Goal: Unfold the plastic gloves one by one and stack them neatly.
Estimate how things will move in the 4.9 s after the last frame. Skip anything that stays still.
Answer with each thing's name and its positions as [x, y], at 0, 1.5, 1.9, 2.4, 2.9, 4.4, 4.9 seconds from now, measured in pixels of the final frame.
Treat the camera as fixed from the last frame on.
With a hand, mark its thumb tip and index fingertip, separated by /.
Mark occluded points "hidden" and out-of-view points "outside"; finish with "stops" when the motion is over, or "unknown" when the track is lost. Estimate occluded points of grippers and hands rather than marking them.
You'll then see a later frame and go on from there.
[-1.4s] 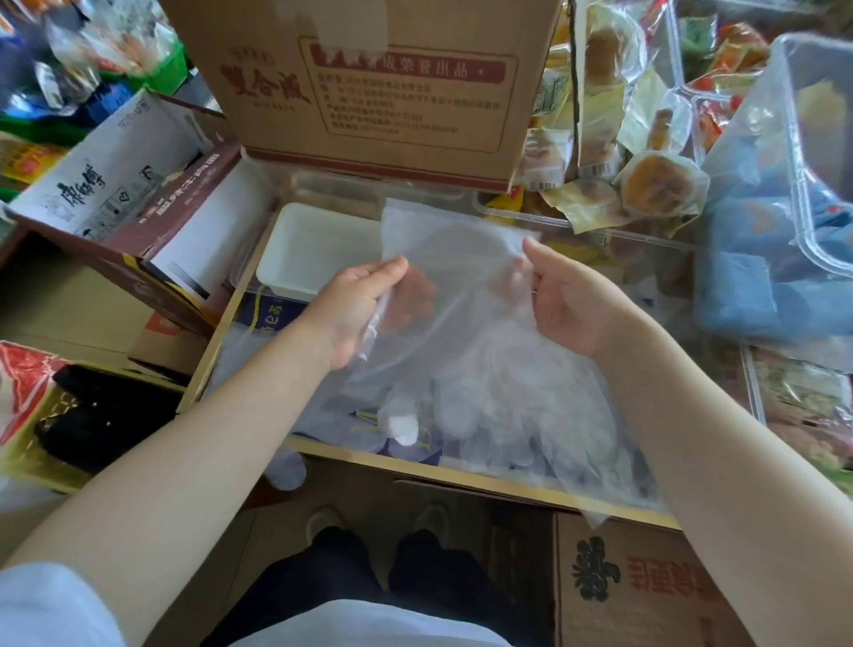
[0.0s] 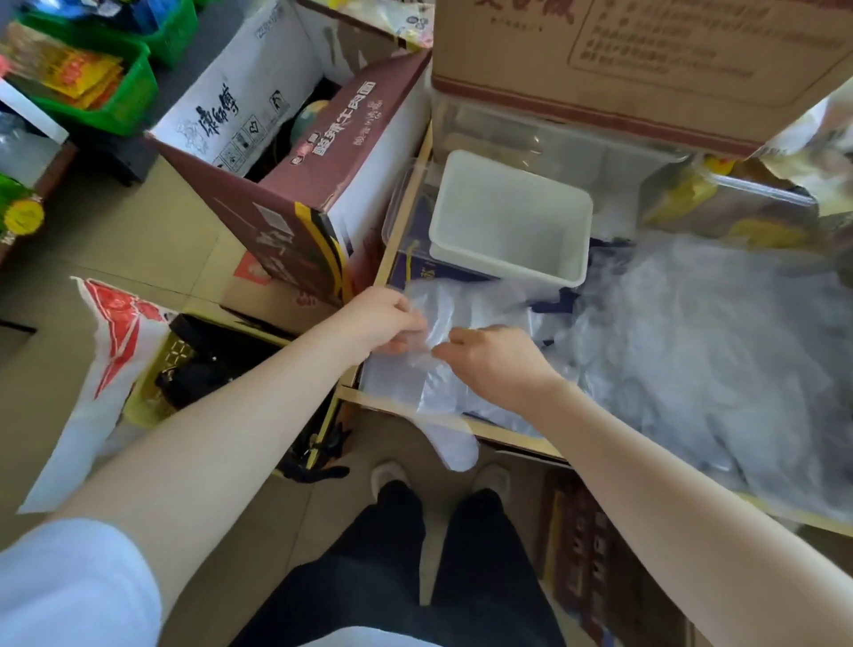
clear plastic glove: [460, 340] [452, 357] [460, 353] stops
clear plastic glove: hidden hidden hidden hidden hidden [710, 358] [669, 392]
left hand: [428, 320]/[422, 323] [397, 338]/[397, 313] [391, 350]/[413, 293] [444, 393]/[434, 317] [560, 360]/[553, 337] [598, 361]/[624, 347] [650, 318]/[663, 323]
right hand: [475, 368]/[440, 354] [448, 365]/[461, 314] [445, 369]/[462, 312] [511, 356]/[518, 320] [671, 364]/[672, 362] [760, 294]/[778, 301] [729, 354]/[757, 327]

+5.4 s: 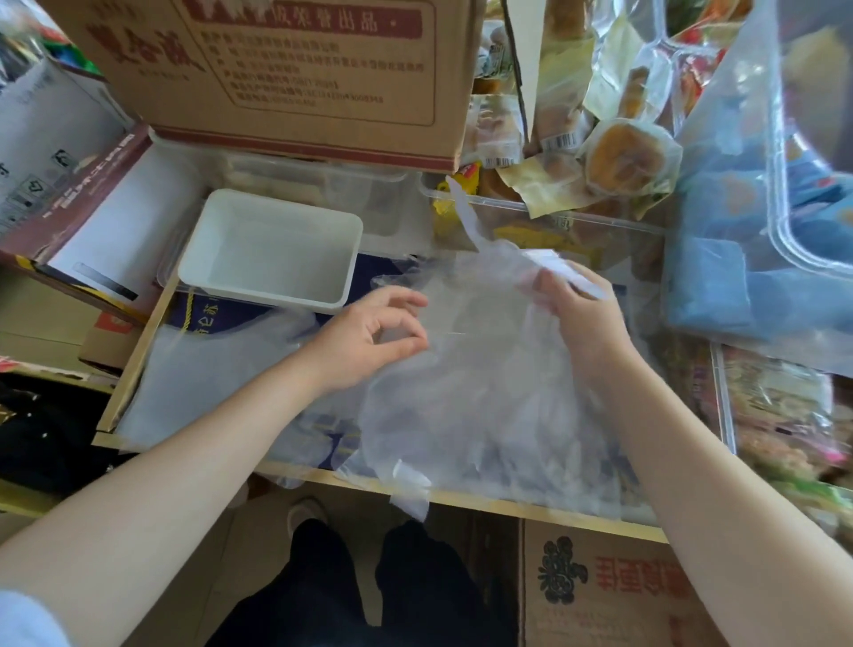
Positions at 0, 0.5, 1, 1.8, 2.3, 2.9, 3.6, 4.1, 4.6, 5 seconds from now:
clear plastic glove: [420, 407] [457, 359] [291, 396] [117, 427] [98, 403] [31, 377] [16, 357] [58, 333] [27, 368] [73, 411]
clear plastic glove: [520, 307] [488, 286] [329, 346] [127, 417] [271, 286] [48, 351] [26, 347] [67, 324] [37, 367] [81, 410]
left hand: [432, 344]/[439, 347] [432, 295]/[436, 302] [342, 324]/[346, 332] [98, 335]/[81, 360] [54, 279]/[81, 287] [27, 257]/[124, 271] outside/[28, 269] [46, 333]/[52, 336] [6, 298]/[81, 247] [98, 340]/[107, 361]
right hand: [536, 275]/[528, 289] [540, 249]/[478, 279] [419, 249]/[432, 196] [179, 263]/[200, 297] [314, 224]/[316, 240] [41, 311]/[66, 312] [118, 280]/[127, 287] [138, 246]/[133, 252] [89, 299]/[30, 324] [105, 373]/[155, 367]

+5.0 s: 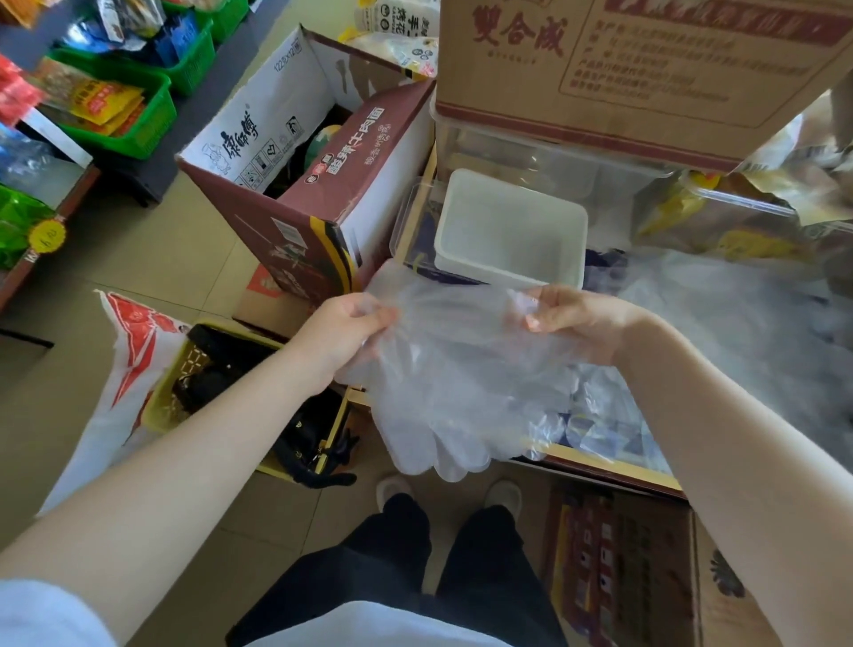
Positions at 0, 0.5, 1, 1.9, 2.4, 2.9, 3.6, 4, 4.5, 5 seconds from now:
clear plastic glove: [453, 367] [463, 369] [463, 365] [484, 360] stops
clear plastic glove: [460, 367] [467, 366] [466, 363] [486, 358] stops
clear plastic glove: hidden hidden hidden hidden hidden [676, 396] [706, 371] [652, 348] [627, 386] [716, 377]
left hand: [398, 303]/[397, 323] [404, 334]/[401, 339] [398, 338]/[399, 341] [452, 399]/[447, 325] [524, 367]/[521, 342] [800, 317]/[692, 306] [683, 316]/[686, 298] [611, 286]/[626, 284] [638, 323]/[657, 332] [736, 306]/[730, 308]
right hand: [520, 336]/[511, 334] [536, 325]/[548, 314] [479, 378]/[490, 335] [487, 396]/[516, 328] [660, 376]/[678, 358] [710, 392]/[710, 346] [749, 324]/[764, 338] [688, 339]/[692, 350] [717, 346]/[706, 348] [811, 301]/[790, 311]

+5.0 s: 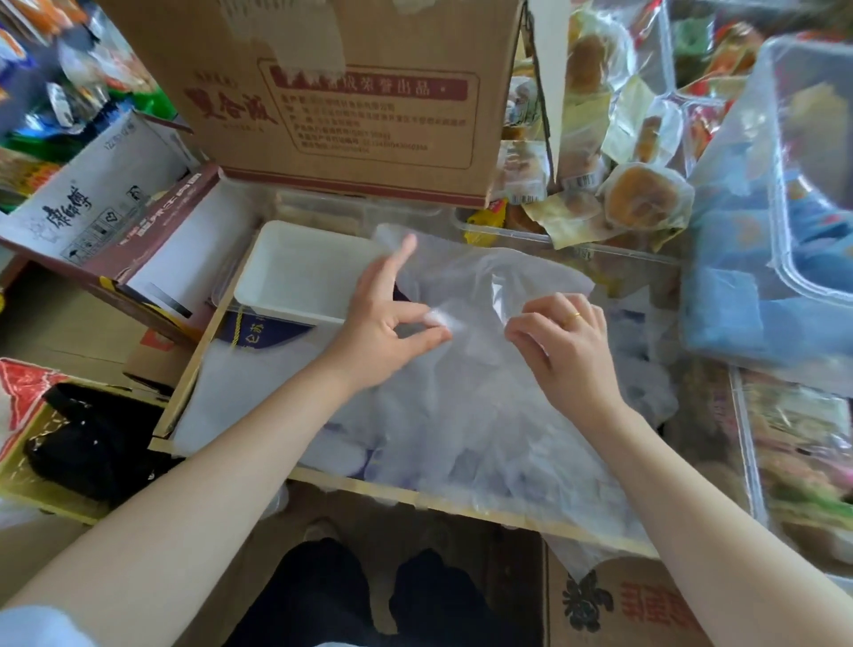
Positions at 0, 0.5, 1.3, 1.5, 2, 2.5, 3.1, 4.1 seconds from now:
clear plastic glove: [433, 400] [496, 379] [400, 264] [439, 304] [459, 370] [418, 375] [201, 442] [98, 369]
clear plastic glove: [480, 313] [514, 358] [578, 370] [515, 350] [483, 364] [430, 367] [214, 432] [107, 361]
left hand: [445, 331]/[445, 333] [453, 301]/[468, 308] [373, 210]/[411, 216] [429, 248]/[468, 243] [453, 304]/[475, 293] [400, 296]/[419, 310] [292, 315]/[251, 291] [74, 286]/[83, 290]
right hand: [514, 321]/[514, 331] [559, 281]/[574, 262] [600, 259]/[592, 280] [542, 254]/[525, 276] [546, 248]/[487, 292] [445, 276]/[464, 252] [270, 322]/[294, 304] [175, 374]/[185, 379]

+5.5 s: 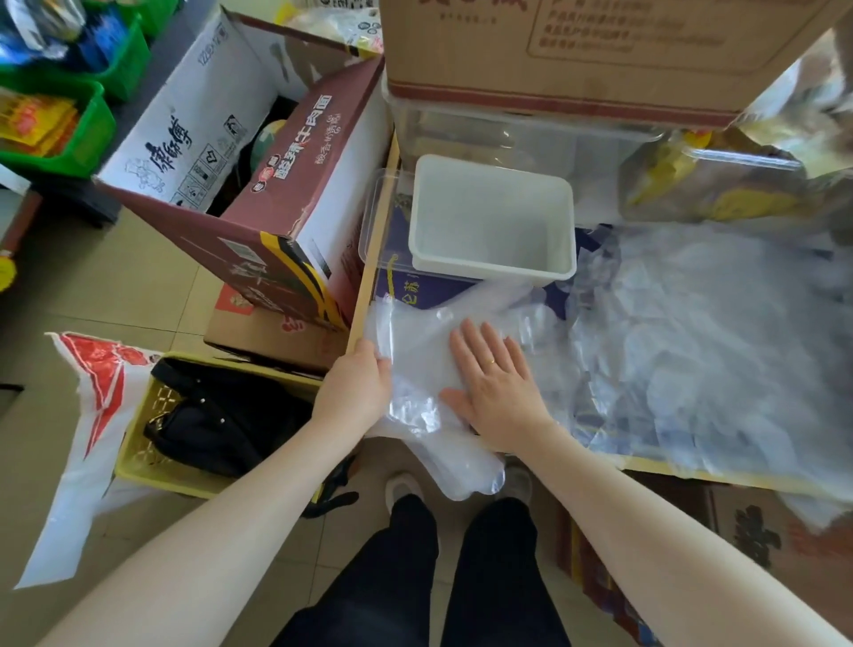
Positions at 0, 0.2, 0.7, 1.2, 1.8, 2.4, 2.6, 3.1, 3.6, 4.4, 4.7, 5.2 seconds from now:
clear plastic glove: hidden hidden hidden hidden [703, 345] [753, 329] [765, 357] [718, 341] [730, 380] [810, 377] [833, 341] [848, 275]
clear plastic glove: hidden hidden hidden hidden hidden hidden hidden hidden hidden [837, 340] outside outside
left hand: [385, 350]/[374, 354] [407, 376]/[423, 314] [449, 415]/[455, 332] [594, 343]/[585, 329] [689, 301]/[679, 296] [664, 319]/[666, 332] [766, 313]/[698, 262] [671, 289]/[676, 309] [684, 336]/[697, 346] [815, 324]/[836, 328] outside [783, 165]/[815, 171]
right hand: [444, 382]/[458, 326] [445, 387]/[455, 328] [551, 363]/[548, 337] [724, 351]/[717, 353] [743, 365]/[746, 343] [806, 264]/[836, 283] [775, 290]/[783, 312] [730, 322]/[733, 299] [738, 337]/[762, 321] outside/[845, 304] outside outside

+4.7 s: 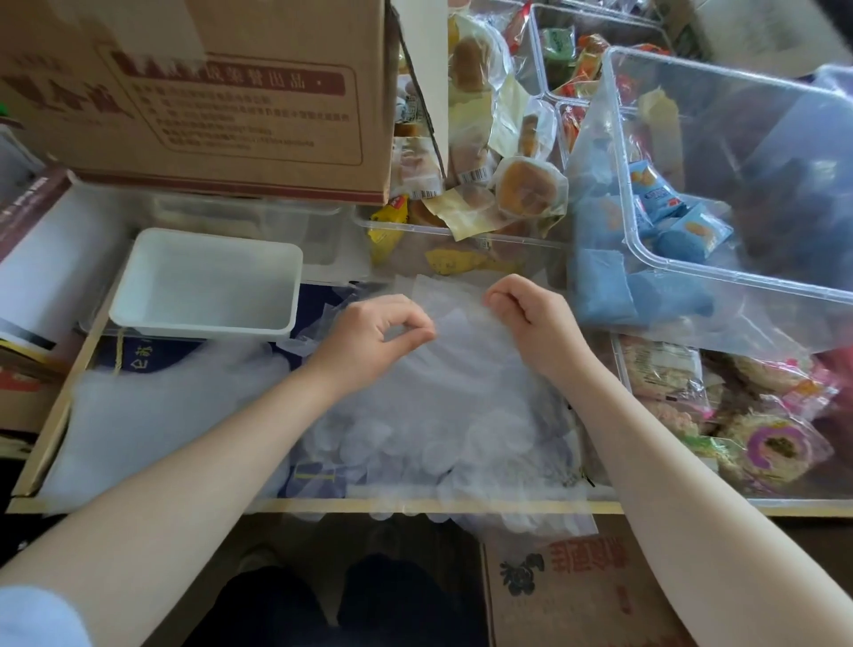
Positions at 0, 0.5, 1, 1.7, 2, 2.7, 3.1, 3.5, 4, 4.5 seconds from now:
clear plastic glove: [440, 374] [396, 320] [279, 327] [81, 389] [67, 375] [38, 380] [53, 378] [75, 381] [83, 369] [99, 390]
clear plastic glove: [460, 354] [403, 305] [295, 318] [127, 369] [85, 366] [52, 370] [61, 372] [83, 375] [91, 363] [107, 384]
left hand: [435, 329]/[436, 333] [320, 237]/[327, 242] [155, 248]/[156, 251] [45, 294]/[28, 303] [42, 302]/[35, 304] outside outside outside outside/[21, 303] [69, 353]/[83, 350]
right hand: [491, 297]/[486, 304] [441, 250]/[447, 270] [382, 229]/[370, 246] [196, 284]/[172, 299] [71, 324]/[122, 327] [114, 347]/[118, 374] [124, 347]/[109, 362] [148, 353]/[148, 357] [158, 359]/[136, 344] [129, 384]/[122, 359]

